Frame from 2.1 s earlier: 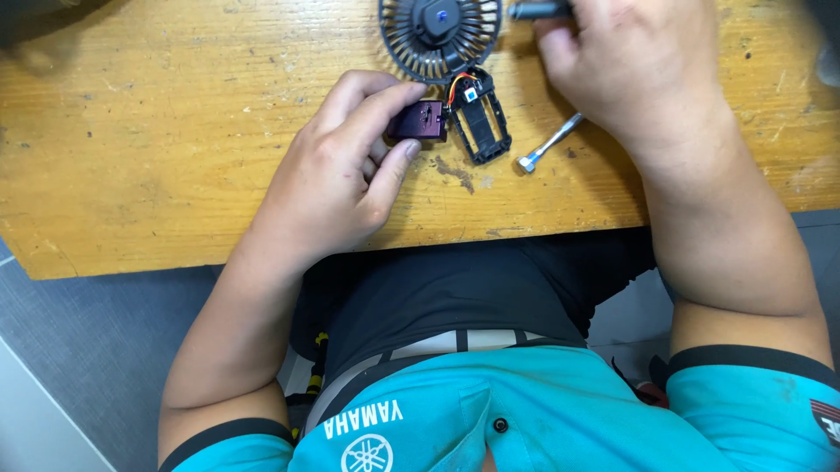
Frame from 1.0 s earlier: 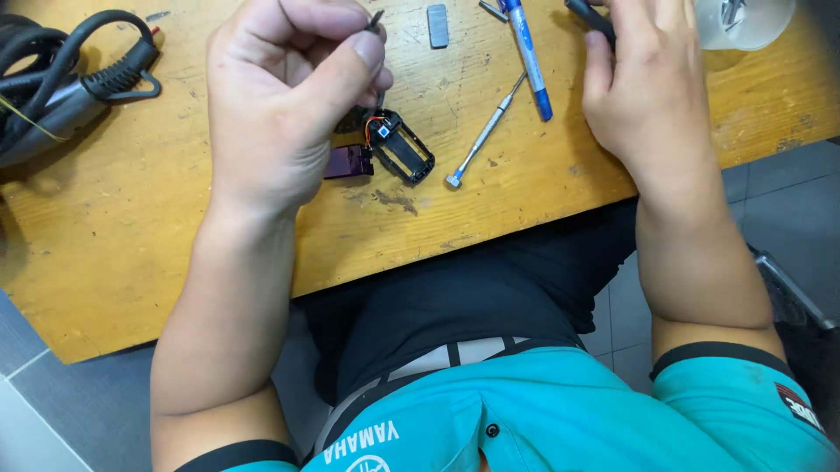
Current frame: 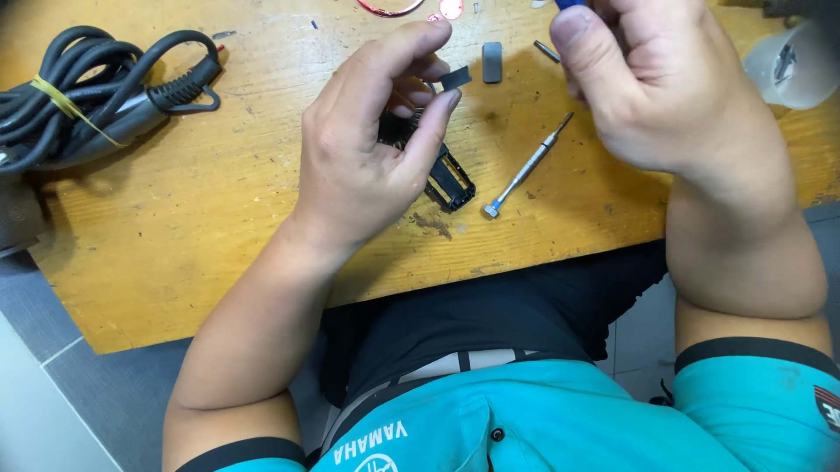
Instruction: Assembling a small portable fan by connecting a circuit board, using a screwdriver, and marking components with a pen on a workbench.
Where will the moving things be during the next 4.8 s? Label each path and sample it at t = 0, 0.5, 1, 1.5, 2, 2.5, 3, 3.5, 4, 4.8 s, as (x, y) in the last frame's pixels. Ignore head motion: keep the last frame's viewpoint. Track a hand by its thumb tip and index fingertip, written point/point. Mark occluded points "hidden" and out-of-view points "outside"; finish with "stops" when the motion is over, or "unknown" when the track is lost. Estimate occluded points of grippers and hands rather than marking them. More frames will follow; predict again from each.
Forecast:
blue marker pen: (570, 4) (561, 62) (558, 88) (567, 164) (591, 50) (579, 67) (584, 93) (574, 105) (575, 94) (583, 131)
blue marker cap: hidden (501, 55) (482, 98) stops
small dark plastic clip: (454, 79) (453, 78) (472, 95) (490, 111) (468, 97) (484, 111) (496, 127) (492, 122) (491, 128) (495, 156)
left hand: (450, 91)/(440, 34) (452, 86)/(433, 32) (474, 113)/(487, 96) (475, 138)/(482, 94) (457, 116)/(473, 80) (479, 142)/(462, 90) (492, 163)/(491, 100) (487, 148)/(479, 108) (484, 149)/(483, 117) (493, 188)/(501, 130)
right hand: (564, 17)/(566, 34) (514, 69)/(506, 36) (498, 99)/(514, 36) (508, 134)/(552, 121) (587, 77)/outside (496, 121)/(517, 77) (508, 121)/(513, 121) (496, 125)/(507, 121) (494, 123)/(506, 114) (525, 136)/(511, 139)

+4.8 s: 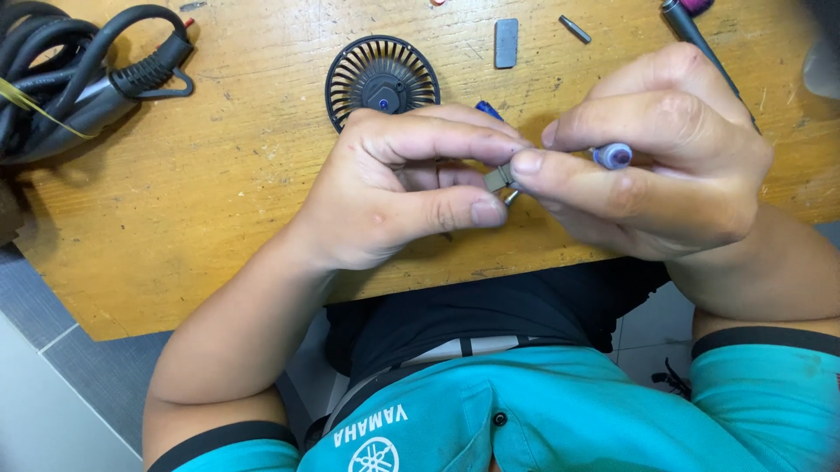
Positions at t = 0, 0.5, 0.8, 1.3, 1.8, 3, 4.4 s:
blue marker pen: (609, 156) (610, 160) (617, 133) (790, 118) (707, 218) (686, 221) (718, 204)
small dark plastic clip: (500, 177) (501, 186) (502, 166) (481, 136) (489, 136) (492, 138) (502, 143)
left hand: (496, 212)/(509, 145) (499, 221)/(517, 161) (501, 205)/(510, 143) (491, 157)/(478, 103) (496, 158)/(484, 107) (495, 157)/(484, 110) (494, 157)/(502, 121)
right hand: (537, 158)/(520, 158) (539, 174)/(516, 174) (519, 156)/(519, 156) (675, 167)/(643, 73) (574, 189)/(607, 154) (578, 189)/(589, 154) (584, 184)/(596, 141)

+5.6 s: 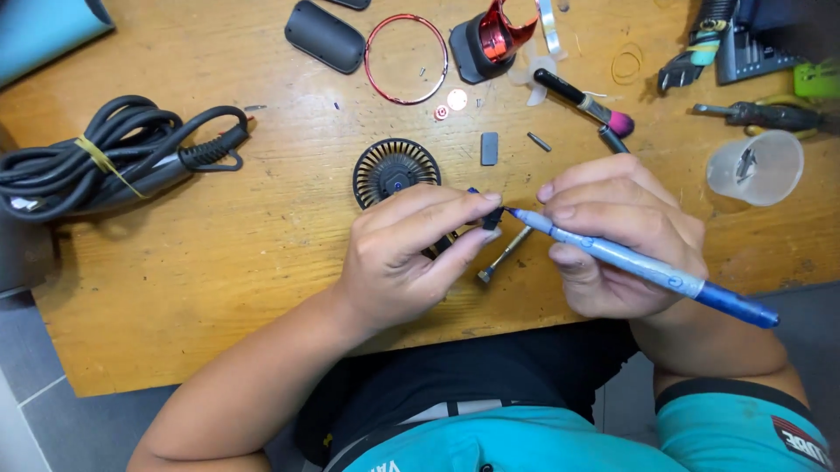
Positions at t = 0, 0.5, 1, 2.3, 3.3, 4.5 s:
right hand: (556, 244)/(562, 214) (554, 250)/(561, 225) (561, 246)/(558, 220) (538, 242)/(548, 213) stops

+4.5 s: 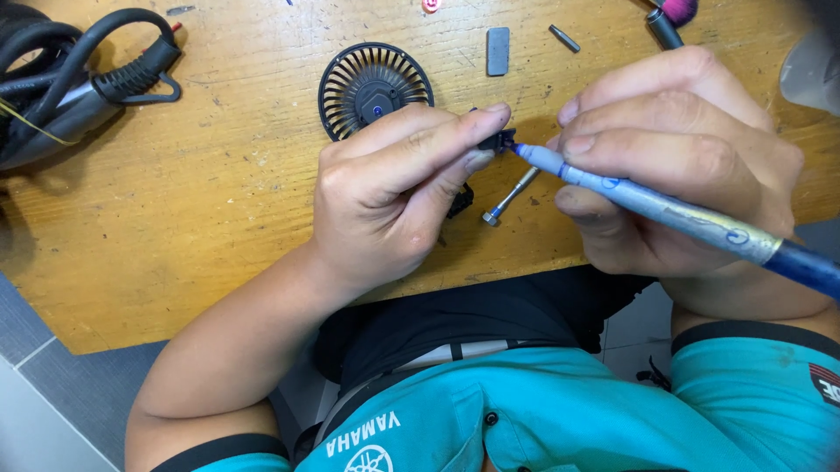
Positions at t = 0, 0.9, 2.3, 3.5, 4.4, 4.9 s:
blue marker pen: (693, 219) (694, 220) (695, 223) (675, 237) (682, 225) (677, 237)
right hand: (558, 190)/(572, 152) (577, 185)/(590, 152) (580, 184)/(591, 152) (556, 201)/(568, 161) (563, 197)/(583, 158) (563, 202)/(583, 163)

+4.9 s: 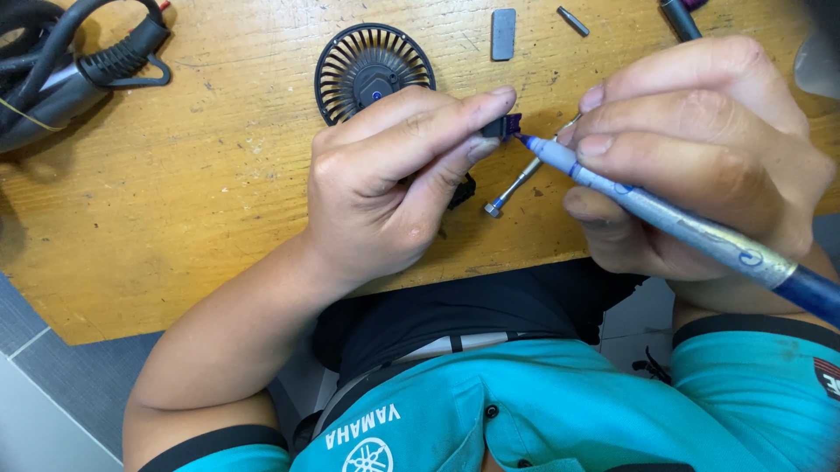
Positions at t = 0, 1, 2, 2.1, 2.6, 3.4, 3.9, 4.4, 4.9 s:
blue marker pen: (696, 231) (724, 185) (725, 194) (721, 199) (724, 188) (632, 188) (672, 105) (619, 124) (761, 159)
small dark plastic clip: (503, 126) (511, 149) (512, 154) (510, 156) (513, 154) (524, 187) (540, 125) (507, 167) (508, 156)
left hand: (486, 139)/(501, 97) (494, 166)/(525, 120) (496, 172)/(529, 137) (496, 173)/(530, 139) (496, 172)/(529, 132) (496, 197)/(530, 184) (518, 169)/(504, 101) (493, 180)/(498, 155) (498, 182)/(495, 132)
right hand: (574, 193)/(596, 151) (626, 179)/(628, 126) (598, 173)/(603, 142) (588, 193)/(596, 149) (588, 171)/(604, 138) (522, 213)/(540, 174) (546, 152)/(602, 61) (517, 190)/(559, 96) (655, 183)/(655, 119)

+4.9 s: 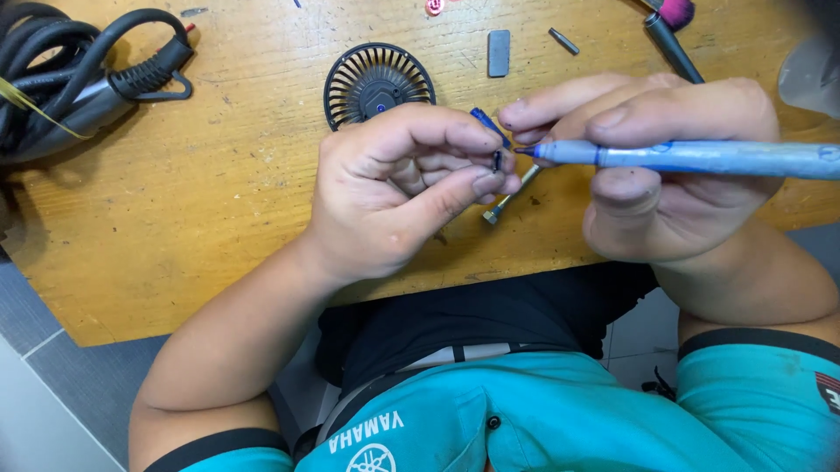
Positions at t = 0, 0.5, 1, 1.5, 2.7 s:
blue marker pen: (715, 157) (701, 191) stops
right hand: (624, 181)/(624, 125) (585, 196)/(578, 149) (582, 193)/(575, 155) (579, 207)/(573, 168) (586, 196)/(583, 157)

